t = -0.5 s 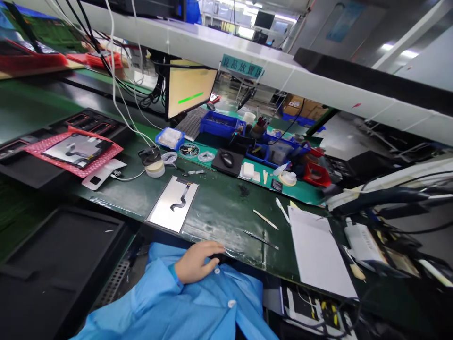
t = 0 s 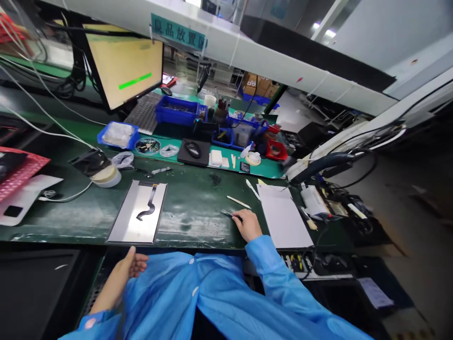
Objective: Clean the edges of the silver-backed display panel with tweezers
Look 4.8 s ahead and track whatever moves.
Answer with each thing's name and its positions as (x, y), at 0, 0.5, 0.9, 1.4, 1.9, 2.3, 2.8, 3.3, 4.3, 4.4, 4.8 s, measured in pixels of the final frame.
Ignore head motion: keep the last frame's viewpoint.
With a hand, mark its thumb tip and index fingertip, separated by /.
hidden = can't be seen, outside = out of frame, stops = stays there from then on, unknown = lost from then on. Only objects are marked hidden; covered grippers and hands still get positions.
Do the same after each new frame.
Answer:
silver-backed display panel with black ribbon cable: (139, 212) (141, 212) (142, 212) (142, 211) (156, 211) (195, 212) (182, 220) (176, 219) stops
metal tweezers: (231, 214) (248, 197) (252, 202) stops
long pale wooden stick: (239, 202) (248, 193) (253, 197) stops
right hand: (234, 215)/(232, 215) (243, 201)/(242, 197) (169, 242)/(165, 234) (162, 234)/(161, 226) (162, 227)/(172, 227) (214, 224)/(211, 226) (193, 231)/(192, 221) (187, 226)/(184, 229) (176, 228)/(181, 230) (177, 229)/(182, 230) (183, 231)/(188, 234)

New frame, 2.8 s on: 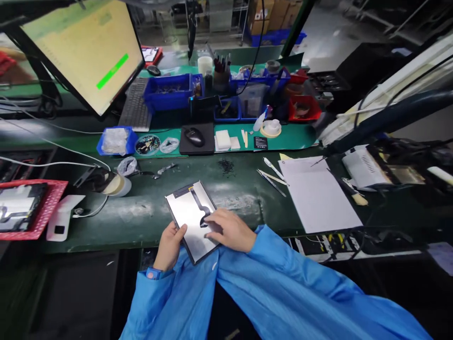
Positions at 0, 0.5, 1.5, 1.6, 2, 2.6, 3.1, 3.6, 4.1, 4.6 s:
left hand: (189, 223)/(188, 218) (181, 223)/(180, 220) (198, 214)/(196, 222) (199, 215)/(195, 223) (197, 216)/(194, 225) (196, 221)/(192, 229) (192, 217)/(191, 226) (176, 237)/(173, 256) (190, 245)/(191, 260) (180, 227)/(181, 223)
right hand: (208, 231)/(205, 221) (201, 226)/(199, 229) (191, 229)/(196, 230) (192, 230)/(197, 230) (197, 234)/(204, 234) (193, 216)/(198, 219) (193, 215)/(197, 220) (215, 223)/(215, 223) (215, 223)/(215, 209) (223, 225)/(218, 224)

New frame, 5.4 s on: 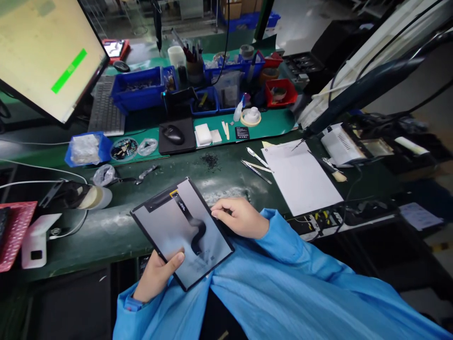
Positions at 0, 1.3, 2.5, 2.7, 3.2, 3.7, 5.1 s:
silver-backed display panel with black ribbon cable: (183, 232) (176, 228) (178, 228) (176, 227) (178, 230) (177, 231) (170, 227)
left hand: (183, 251)/(180, 245) (176, 243)/(174, 240) (176, 240)/(176, 230) (174, 240)/(173, 232) (177, 248)/(176, 243) (177, 251)/(176, 245) (170, 243)/(168, 228)
right hand: (214, 212)/(211, 217) (227, 202)/(220, 198) (234, 220)/(229, 225) (241, 223)/(236, 228) (221, 213)/(216, 205) (218, 218)/(217, 225) (244, 212)/(241, 215)

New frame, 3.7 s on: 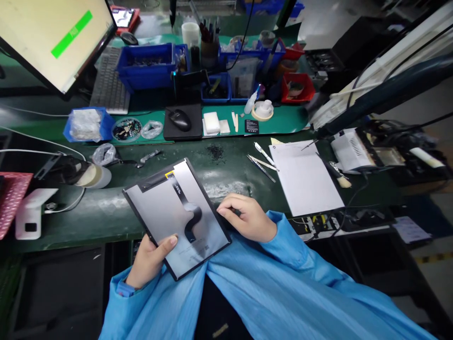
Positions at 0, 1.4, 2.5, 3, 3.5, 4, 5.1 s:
silver-backed display panel with black ribbon cable: (177, 218) (169, 213) (173, 216) (169, 214) (167, 213) (170, 215) (165, 213)
left hand: (175, 237)/(174, 231) (169, 229)/(167, 214) (171, 229)/(168, 213) (167, 226)/(164, 211) (167, 228)/(162, 210) (171, 234)/(171, 225) (164, 227)/(159, 212)
right hand: (221, 209)/(219, 215) (249, 205)/(246, 208) (230, 219)/(228, 224) (252, 224)/(248, 229) (249, 204)/(246, 207) (218, 218)/(218, 222) (256, 225)/(253, 229)

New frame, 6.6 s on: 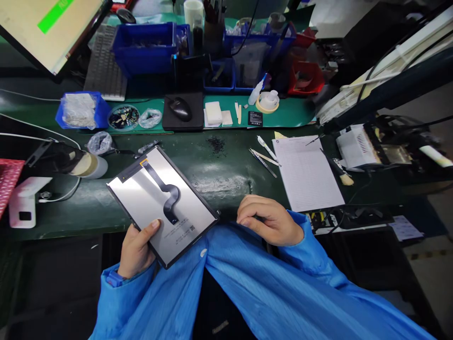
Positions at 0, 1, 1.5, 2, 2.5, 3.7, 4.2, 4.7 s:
silver-backed display panel with black ribbon cable: (162, 205) (130, 222) (150, 210) (188, 214) (210, 219) (167, 169) (159, 161) (156, 167)
left hand: (161, 219)/(158, 206) (134, 236)/(136, 222) (147, 223)/(151, 212) (189, 231)/(178, 212) (208, 235)/(195, 223) (152, 176)/(169, 170) unknown
right hand: (243, 221)/(239, 227) (219, 83)/(221, 85) (235, 165)/(234, 162) (247, 227)/(232, 218) (275, 217)/(248, 217) (213, 174)/(211, 174) (197, 162)/(194, 164) (196, 166)/(196, 168)

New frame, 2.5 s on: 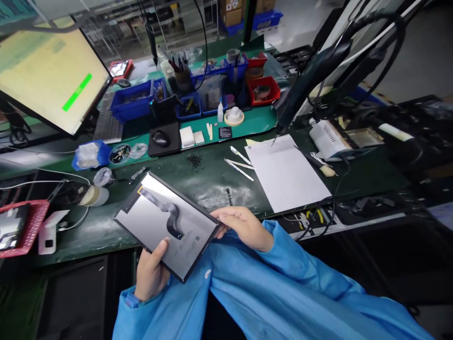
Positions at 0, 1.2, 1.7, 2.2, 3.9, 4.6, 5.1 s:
silver-backed display panel with black ribbon cable: (168, 225) (139, 189) (144, 184) (141, 189) (141, 176) (133, 184) (134, 183)
left hand: (167, 240)/(166, 232) (126, 196)/(146, 190) unknown
right hand: (216, 216)/(204, 220) (174, 187)/(179, 188) (174, 180)/(173, 182) (173, 183)/(175, 185) (175, 184)/(175, 184) (175, 185)/(174, 186) (176, 187)/(176, 188)

